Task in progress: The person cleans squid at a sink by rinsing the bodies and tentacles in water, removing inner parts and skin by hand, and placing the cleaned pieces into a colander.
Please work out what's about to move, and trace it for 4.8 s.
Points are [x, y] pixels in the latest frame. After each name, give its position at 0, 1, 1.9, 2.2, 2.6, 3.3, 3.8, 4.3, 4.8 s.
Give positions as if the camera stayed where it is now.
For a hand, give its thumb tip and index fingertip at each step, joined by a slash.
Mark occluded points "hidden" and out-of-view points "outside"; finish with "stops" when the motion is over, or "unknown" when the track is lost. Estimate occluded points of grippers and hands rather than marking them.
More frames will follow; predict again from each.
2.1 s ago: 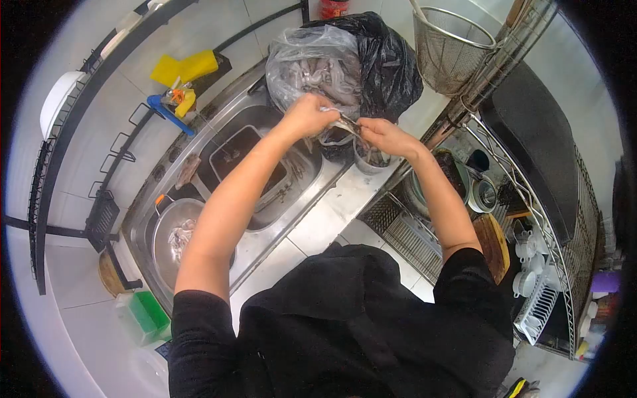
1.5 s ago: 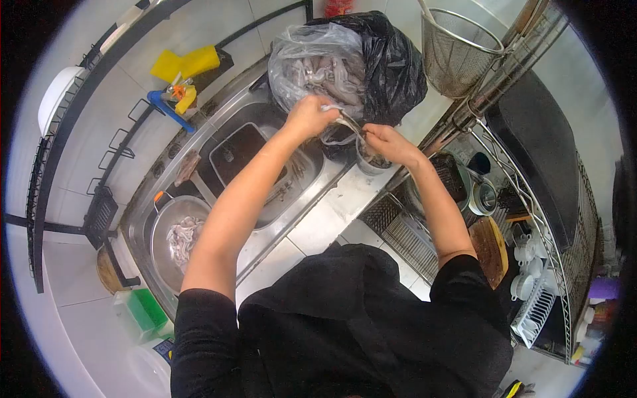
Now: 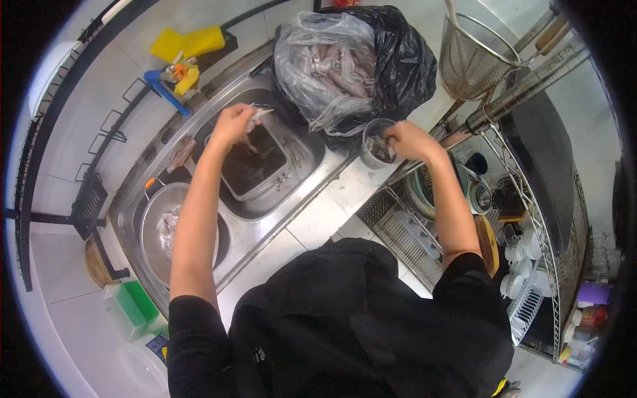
squid head with tentacles: [255, 118] [237, 149] [230, 150] [243, 156] [245, 152] [232, 159] [234, 162] [240, 158] [236, 156]
left hand: [255, 109]/[257, 115] [231, 142]/[232, 140] [218, 142]/[227, 142] [238, 156]/[235, 155] [233, 153]/[227, 151] [232, 148]/[236, 145] [231, 149]/[236, 148] [233, 149]/[242, 151] [231, 154]/[237, 151]
right hand: [392, 143]/[387, 139] [237, 144]/[238, 144] [252, 153]/[253, 153] [241, 147]/[242, 144] [249, 155]/[250, 149] [237, 145]/[229, 140] [234, 157]/[229, 152] [244, 151]/[241, 148] [244, 148]/[239, 145]

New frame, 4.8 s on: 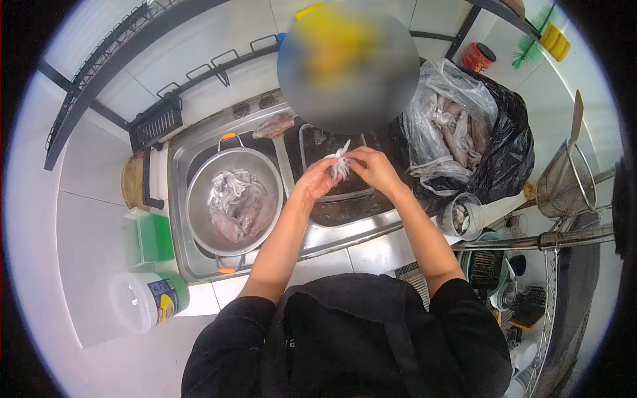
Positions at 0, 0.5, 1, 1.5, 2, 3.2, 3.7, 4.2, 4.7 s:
left hand: [336, 158]/[342, 158] [336, 161]/[340, 160] [339, 164]/[343, 162] stops
right hand: [354, 162]/[349, 155] [353, 167]/[349, 160] [352, 169]/[352, 163] [353, 175]/[351, 167] [352, 177]/[355, 170] [353, 167]/[351, 172] [356, 166]/[351, 169] stops

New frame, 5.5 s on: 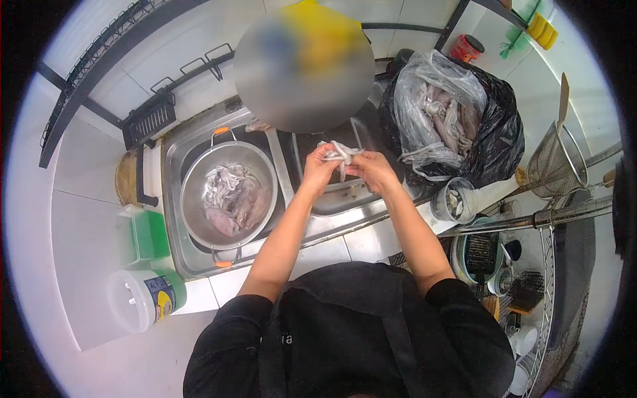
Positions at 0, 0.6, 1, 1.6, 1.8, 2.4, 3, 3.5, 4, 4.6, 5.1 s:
squid head with tentacles: [343, 155] [342, 155] [342, 154] [342, 155] [343, 155] [348, 156] [342, 156] [336, 148] [326, 148] [320, 133] [315, 130]
left hand: [342, 160]/[340, 150] [341, 157]/[338, 149] [340, 157]/[337, 148] [340, 158]/[337, 150] [342, 159]/[339, 151] [345, 161]/[341, 156] [338, 156]/[334, 150] [332, 148]/[328, 143] [331, 149]/[327, 143] [322, 137]/[316, 126] [310, 121]/[315, 125]
right hand: [351, 157]/[347, 158] [350, 158]/[346, 158] [353, 156]/[348, 157] [354, 156]/[350, 158] [355, 157]/[351, 158] [354, 158]/[349, 158] [354, 160]/[350, 157] [343, 150]/[340, 149] [362, 152]/[365, 153] [320, 135]/[323, 135] [319, 131]/[324, 135]

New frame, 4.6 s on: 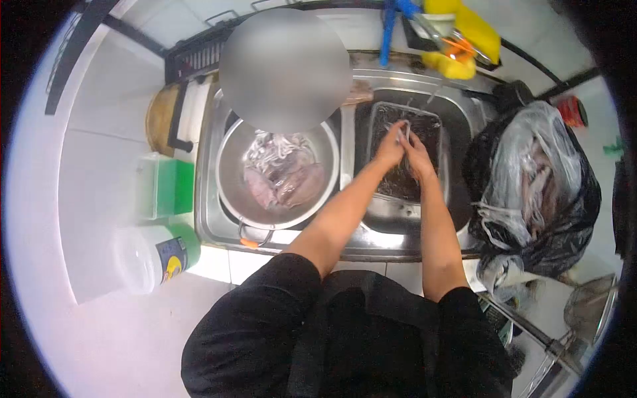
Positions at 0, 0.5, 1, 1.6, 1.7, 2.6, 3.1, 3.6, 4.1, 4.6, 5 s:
squid head with tentacles: [403, 133] [399, 129] [401, 138] [366, 76] [342, 73] hidden hidden hidden hidden hidden hidden
pinkish squid body tube: [355, 95] [355, 95] [355, 95] hidden hidden [386, 115] [390, 137] [394, 160] [405, 160] stops
left hand: [405, 140]/[402, 123] [397, 115]/[400, 120] [395, 140]/[386, 129] [361, 58]/[352, 51] [327, 50]/[319, 44] [379, 116]/[378, 108] [397, 157]/[393, 148] [392, 139]/[396, 140] [396, 143]/[401, 146] [385, 135]/[396, 140] [377, 129]/[388, 133]
right hand: [403, 136]/[405, 134] [405, 134]/[408, 139] [407, 139]/[409, 135] [399, 135]/[400, 141] [397, 139]/[401, 145] [393, 99]/[392, 99] [401, 134]/[403, 133] [394, 176]/[395, 165] [393, 167]/[392, 154] [403, 165]/[399, 159] [422, 168]/[413, 167]

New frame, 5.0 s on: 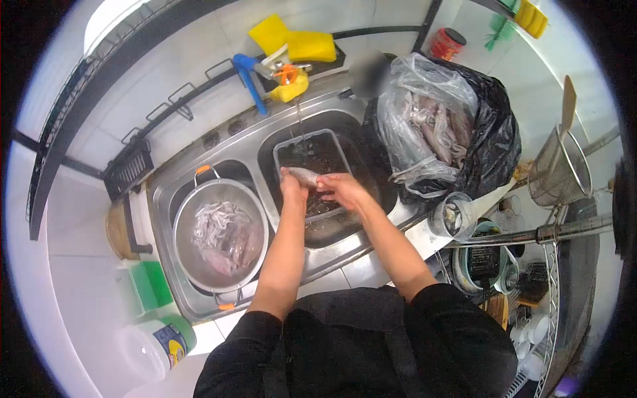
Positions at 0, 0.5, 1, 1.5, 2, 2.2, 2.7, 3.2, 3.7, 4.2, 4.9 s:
pinkish squid body tube: [304, 177] [297, 169] [302, 169] [306, 168] [298, 161] [294, 158] [300, 157] [308, 168] [300, 144] [258, 204] [248, 240]
left hand: [280, 168]/[292, 166] [268, 170]/[283, 159] [298, 181]/[304, 180] [285, 158]/[293, 156] [295, 178]/[300, 177] [286, 161]/[298, 156] [278, 150]/[287, 150] [287, 167]/[296, 166] [269, 135]/[278, 142] [243, 169]/[242, 173] [306, 169]/[305, 176]
right hand: [324, 177]/[318, 181] [331, 178]/[333, 173] [307, 169]/[309, 164] [302, 181]/[295, 174] [309, 168]/[316, 167] [296, 170]/[298, 167] [292, 161]/[289, 157] [302, 159]/[306, 156] [297, 146]/[292, 146] [321, 169]/[327, 169] [325, 178]/[324, 173]

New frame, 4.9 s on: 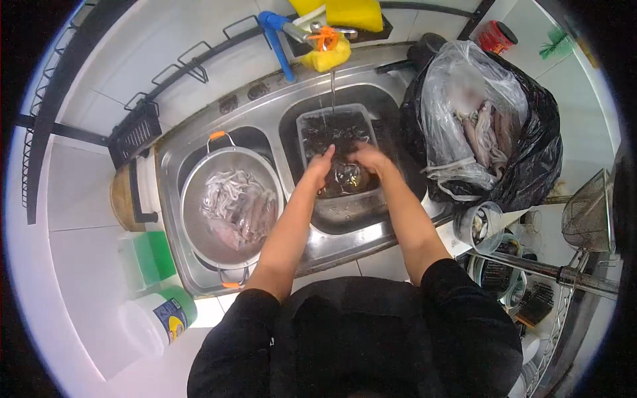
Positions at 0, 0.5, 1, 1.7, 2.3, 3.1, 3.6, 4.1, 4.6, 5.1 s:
pinkish squid body tube: hidden [332, 152] [335, 150] [319, 164] [324, 162] [302, 159] [313, 151] [321, 140] [328, 129] [323, 126]
left hand: [332, 146]/[330, 152] [329, 148]/[326, 149] [314, 146]/[326, 142] [300, 141]/[316, 138] [303, 149]/[306, 148] [280, 152]/[293, 145] [297, 145]/[310, 136] [324, 157]/[329, 155] [311, 122]/[313, 119] [316, 126]/[304, 115]
right hand: [351, 157]/[350, 151] [351, 149]/[353, 145] [352, 156]/[351, 152] [343, 198]/[330, 182] [323, 175]/[320, 161] [389, 179]/[377, 177] [340, 166]/[341, 157] [340, 141]/[339, 140] [330, 153]/[323, 138] [333, 124]/[327, 122]

